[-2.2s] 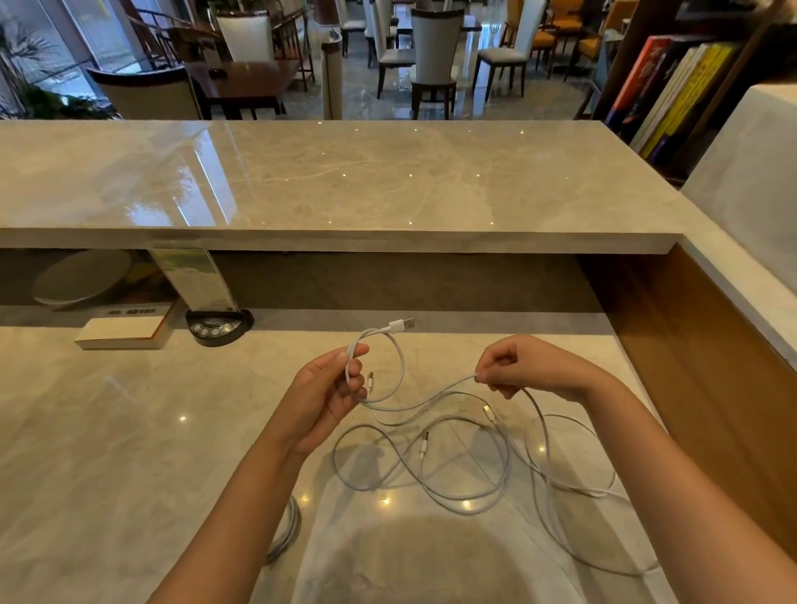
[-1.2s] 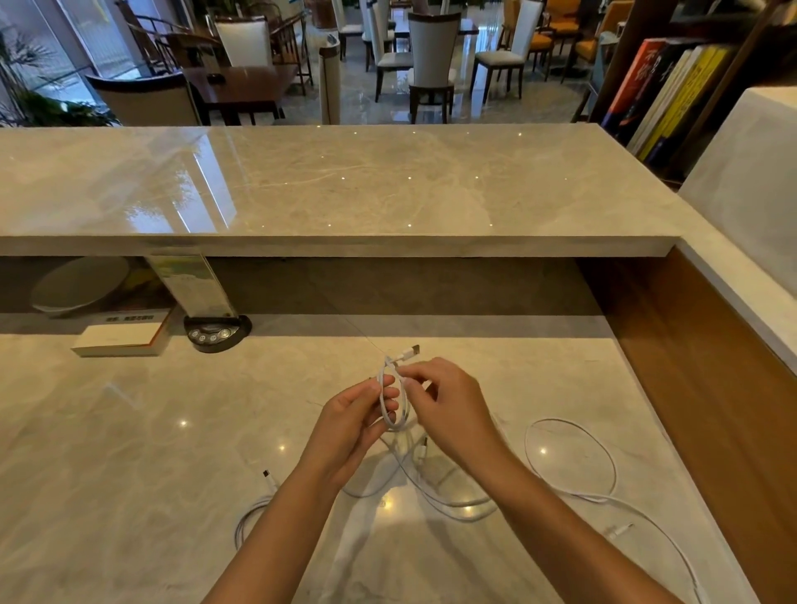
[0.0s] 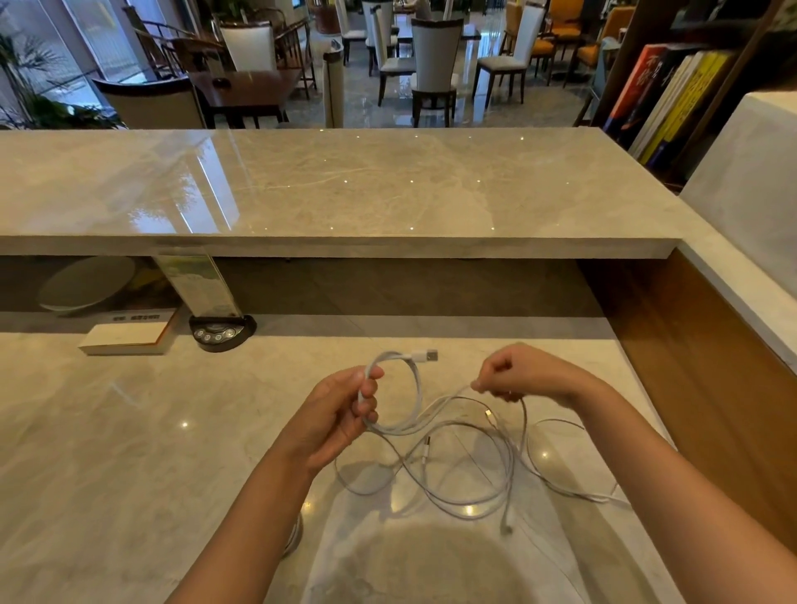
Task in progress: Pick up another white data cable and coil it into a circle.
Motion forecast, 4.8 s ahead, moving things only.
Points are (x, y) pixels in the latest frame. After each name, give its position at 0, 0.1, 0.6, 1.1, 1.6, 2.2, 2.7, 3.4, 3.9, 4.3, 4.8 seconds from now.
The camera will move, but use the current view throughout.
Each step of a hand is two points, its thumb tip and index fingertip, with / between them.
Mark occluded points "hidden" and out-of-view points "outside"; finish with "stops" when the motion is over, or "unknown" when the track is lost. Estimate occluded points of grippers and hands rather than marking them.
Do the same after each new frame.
white data cable: (396, 399) (409, 407) (408, 398) (399, 384) (401, 378) (415, 385) (418, 394) (446, 402) (452, 415) (450, 421) (443, 417)
left hand: (382, 375)/(387, 375) (399, 384)/(404, 390) (399, 390)/(415, 391) (389, 378)/(408, 371) (384, 368)/(389, 367) (395, 386)/(401, 380) (391, 389)/(404, 383) (417, 394)/(431, 389) (429, 398)/(445, 403) (422, 392)/(449, 394) (418, 393)/(444, 387)
right hand: (467, 385)/(478, 394) (456, 368)/(475, 372) (427, 361)/(416, 371) (415, 445)/(398, 381) (478, 438)/(467, 447) (475, 404)/(464, 392) (434, 410)/(426, 401) (498, 350)/(490, 349) (475, 373)/(463, 368) (481, 395)/(465, 404) (444, 399)/(449, 389)

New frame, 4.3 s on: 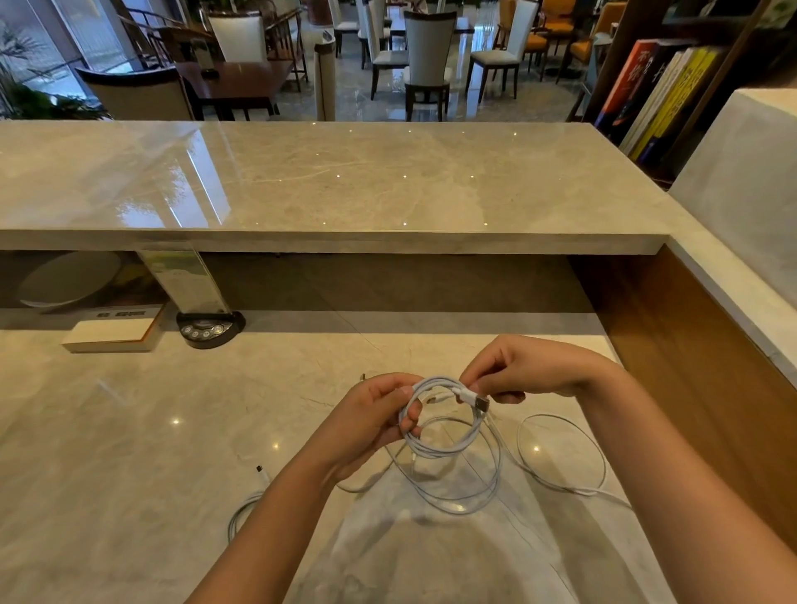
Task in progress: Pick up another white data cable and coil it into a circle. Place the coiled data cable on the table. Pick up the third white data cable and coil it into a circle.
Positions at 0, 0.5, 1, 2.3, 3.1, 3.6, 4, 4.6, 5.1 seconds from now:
white data cable: (440, 417) (432, 413) (421, 408) (390, 432) (259, 518) (251, 522) (252, 522) (250, 507) (250, 507)
white data cable: (451, 476) (451, 476) (451, 476) (451, 476) (451, 476) (451, 476) (451, 476) (451, 476) (433, 470)
left hand: (412, 388)/(438, 390) (408, 389)/(433, 383) (391, 378)/(411, 382) (365, 432)/(378, 426) (245, 585)/(250, 532) (235, 589)/(237, 527) (239, 585)/(238, 520) (345, 499)/(345, 483) (402, 497)/(402, 482)
right hand: (470, 391)/(454, 400) (434, 396)/(438, 385) (422, 375)/(423, 366) (410, 417)/(411, 413) (292, 497)/(294, 496) (281, 502)/(286, 510) (276, 503)/(289, 510) (397, 474)/(401, 460) (456, 515)/(458, 516)

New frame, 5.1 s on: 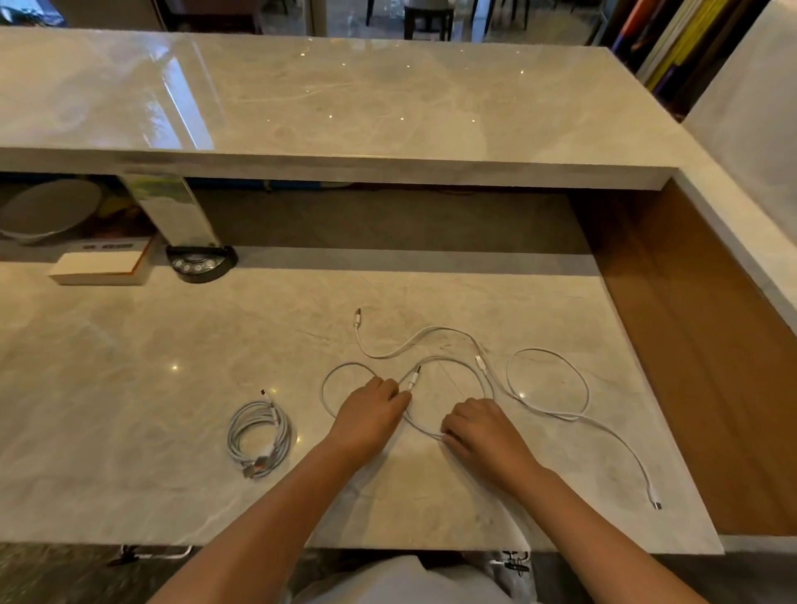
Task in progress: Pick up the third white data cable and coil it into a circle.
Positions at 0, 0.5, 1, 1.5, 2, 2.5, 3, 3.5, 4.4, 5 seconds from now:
white data cable: (426, 396) (448, 366) (407, 354) (396, 373) (458, 348) (451, 358) (455, 263) (469, 310) (446, 334) (460, 346)
left hand: (396, 420)/(396, 407) (418, 307)/(430, 317) (386, 260)/(403, 262) (375, 271)/(386, 270) (426, 276)/(409, 243) (445, 327)/(452, 339) (403, 300)/(427, 300) (460, 318)/(482, 299) (434, 286)/(455, 297) (455, 310)/(470, 312)
right hand: (446, 435)/(448, 436) (476, 304)/(465, 304) (471, 381)/(460, 347) (438, 407)/(429, 400) (488, 336)/(484, 298) (507, 276)/(497, 277) (552, 272)/(555, 274) (477, 285)/(479, 320) (499, 284)/(496, 248) (489, 299)/(475, 289)

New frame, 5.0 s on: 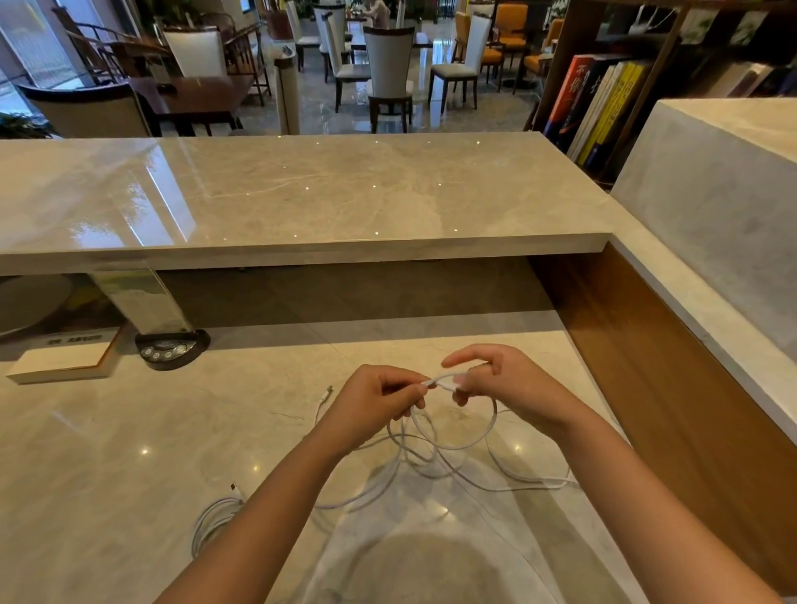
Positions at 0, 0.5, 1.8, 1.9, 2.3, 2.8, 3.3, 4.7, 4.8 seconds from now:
white data cable: (430, 423) (428, 413) (376, 382) (377, 410) (351, 401) (387, 409) (401, 410) (369, 383) (371, 383)
left hand: (423, 386)/(437, 387) (414, 374)/(434, 388) (312, 333)/(323, 326) (296, 340)/(306, 332) (303, 343)/(315, 336) (352, 365)/(366, 359) (364, 387)/(385, 386) (345, 369)/(356, 360) (346, 369)/(355, 361)
right hand: (454, 373)/(440, 363) (453, 360)/(461, 356) (495, 370)/(483, 380) (535, 359)/(526, 365) (507, 368)/(518, 391) (423, 432)/(414, 434) (456, 382)/(487, 389) (401, 407)/(383, 385) (404, 411)/(398, 412)

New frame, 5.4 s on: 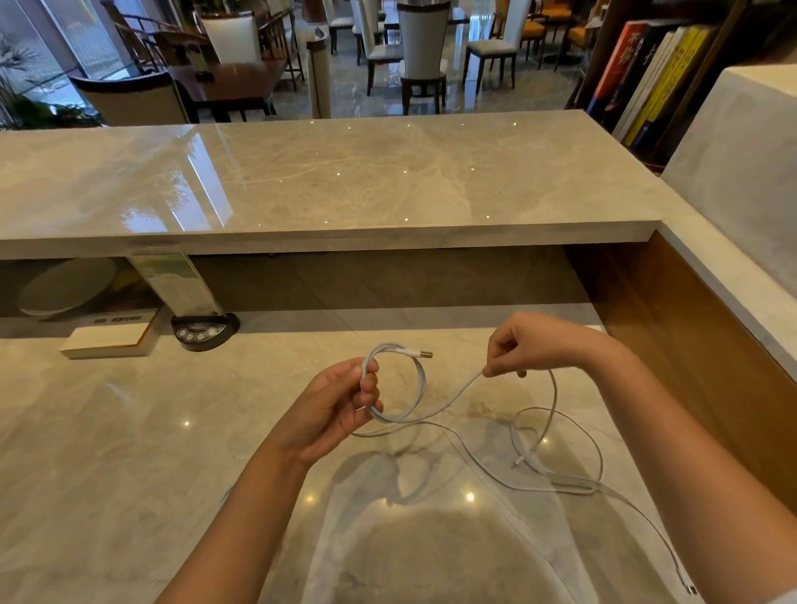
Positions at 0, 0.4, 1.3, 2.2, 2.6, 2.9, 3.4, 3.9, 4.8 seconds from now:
white data cable: (401, 391) (411, 398) (396, 358) (406, 367) (412, 371) (409, 373) (419, 382) (435, 400) (418, 397)
left hand: (378, 374)/(384, 373) (393, 389)/(406, 392) (372, 359)/(386, 354) (381, 358)/(384, 359) (385, 367)/(388, 364) (383, 371)/(388, 366) (390, 377)/(403, 375) (408, 378)/(421, 390) (391, 371)/(424, 373)
right hand: (477, 372)/(491, 373) (427, 330)/(433, 338) (396, 405)/(379, 365) (439, 397)/(427, 393) (415, 402)/(439, 365) (427, 379)/(419, 375) (513, 341)/(502, 340) (464, 379)/(450, 384) (423, 367)/(418, 353)

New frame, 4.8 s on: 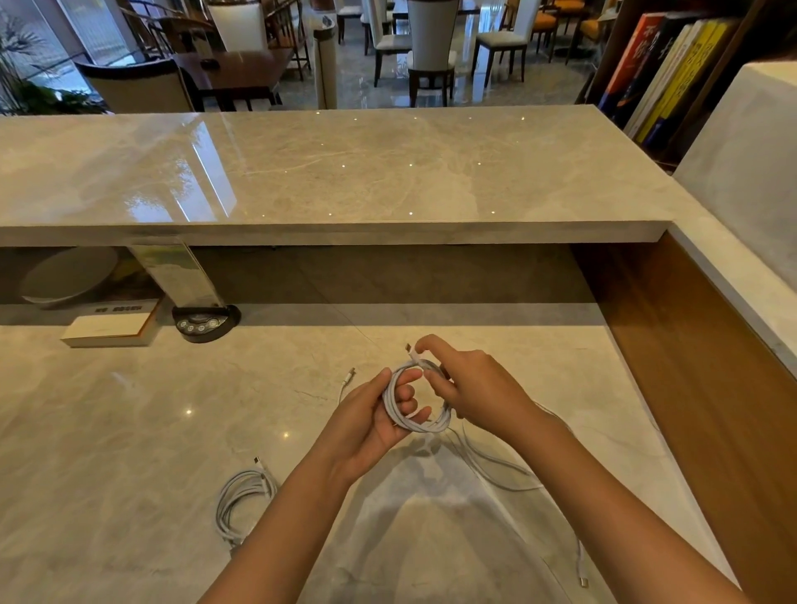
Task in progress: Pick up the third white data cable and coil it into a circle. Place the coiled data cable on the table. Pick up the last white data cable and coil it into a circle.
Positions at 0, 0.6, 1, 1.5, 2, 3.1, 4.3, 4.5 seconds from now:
white data cable: (418, 396) (421, 387) (422, 401) (403, 411) (241, 495) (230, 514) (248, 509) (248, 509)
white data cable: (498, 468) (498, 468) (498, 468) (498, 468) (498, 468) (498, 468) (503, 451) (502, 447)
left hand: (392, 370)/(425, 372) (395, 373)/(417, 374) (397, 383)/(418, 378) (386, 470)/(404, 424) (220, 530)/(223, 514) (213, 569)/(242, 503) (380, 416)/(392, 415) (394, 397)/(410, 390)
right hand: (425, 366)/(419, 352) (439, 340)/(439, 340) (442, 377)/(439, 380) (422, 383)/(420, 386) (268, 465)/(269, 463) (262, 499)/(274, 500) (423, 437)/(418, 438) (432, 408)/(428, 384)

